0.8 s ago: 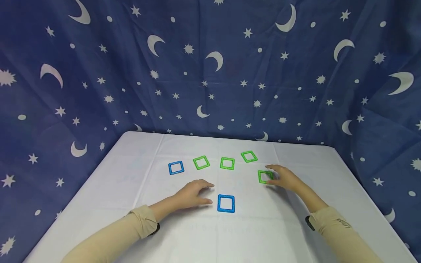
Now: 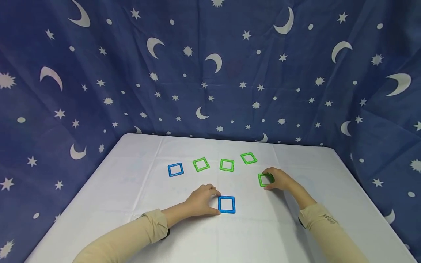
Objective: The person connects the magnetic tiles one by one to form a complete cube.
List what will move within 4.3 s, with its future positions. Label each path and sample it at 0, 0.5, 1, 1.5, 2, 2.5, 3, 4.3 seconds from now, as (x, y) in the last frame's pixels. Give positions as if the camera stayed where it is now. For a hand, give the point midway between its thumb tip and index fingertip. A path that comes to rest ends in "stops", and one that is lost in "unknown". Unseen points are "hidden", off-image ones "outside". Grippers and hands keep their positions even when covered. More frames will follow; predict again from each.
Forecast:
green square magnetic tile: (266, 180) (265, 180) (260, 178) (253, 186) (241, 194) (238, 196) stops
left hand: (220, 204) (220, 204) (220, 203) (219, 203) (220, 203) (220, 202) (220, 203) (221, 188)
right hand: (263, 181) (261, 181) (256, 179) (251, 186) (239, 194) (236, 196) stops

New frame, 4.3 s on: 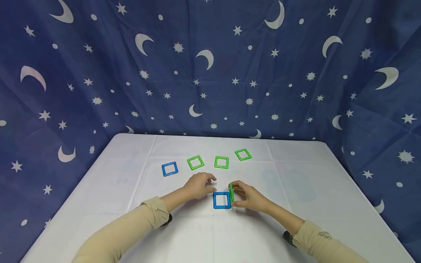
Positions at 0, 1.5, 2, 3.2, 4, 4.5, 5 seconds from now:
green square magnetic tile: (222, 162) (224, 164) hidden (217, 165) (218, 174) (221, 181) (222, 182)
left hand: (216, 186) (225, 168) (226, 162) (214, 165) (216, 171) (218, 178) (218, 184)

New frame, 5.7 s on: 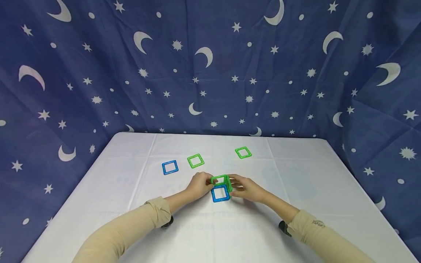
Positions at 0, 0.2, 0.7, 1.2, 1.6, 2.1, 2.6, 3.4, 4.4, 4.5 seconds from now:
green square magnetic tile: (229, 186) (229, 186) (228, 186) (226, 184) (223, 184) (220, 185) (216, 187) stops
green square magnetic tile: (220, 181) (220, 181) (219, 181) (214, 186) (212, 190) (211, 194) (212, 197) stops
left hand: (215, 185) (215, 184) (214, 184) (215, 185) (211, 188) (210, 188) (209, 192) (208, 193) stops
right hand: (226, 184) (226, 185) (226, 185) (223, 182) (221, 181) (216, 183) (217, 184) (226, 175) (238, 153) (241, 151)

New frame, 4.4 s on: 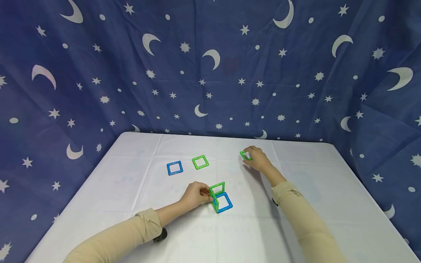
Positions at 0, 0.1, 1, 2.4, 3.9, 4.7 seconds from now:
green square magnetic tile: (247, 156) (248, 155) (248, 155) (253, 154) (244, 166) (233, 182)
right hand: (243, 156) (246, 154) (249, 156) (254, 157) (243, 167) (232, 183)

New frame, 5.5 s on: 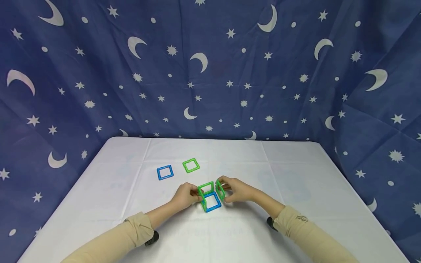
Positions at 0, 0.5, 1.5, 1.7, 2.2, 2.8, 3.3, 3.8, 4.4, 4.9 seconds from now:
green square magnetic tile: (207, 188) (208, 188) (207, 188) (207, 188) (206, 188) (205, 191) (203, 191) (199, 196) stops
green square magnetic tile: (203, 199) (204, 198) (202, 198) (202, 198) (202, 199) (205, 202) (207, 203) (207, 206) (209, 206) (210, 206)
green square magnetic tile: (220, 191) (219, 191) (219, 192) (219, 192) (218, 192) (218, 189) (213, 187) (208, 188) stops
left hand: (202, 197) (203, 196) (202, 193) (202, 193) (201, 194) (200, 197) (200, 201) (199, 206) (199, 199) (200, 197)

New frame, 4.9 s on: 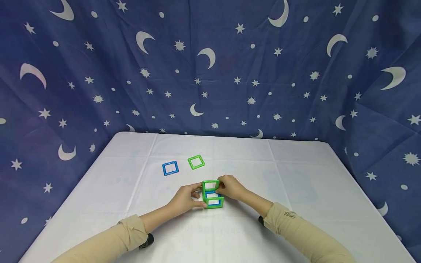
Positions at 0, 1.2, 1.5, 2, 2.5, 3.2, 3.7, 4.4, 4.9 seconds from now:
green square magnetic tile: (196, 162) (196, 162) (196, 162) (196, 162) (196, 162) (196, 162) (200, 163) (213, 163) (222, 166)
right hand: (216, 191) (218, 189) (219, 185) (212, 176) (204, 170) (194, 164) (197, 164) (212, 164) (219, 165)

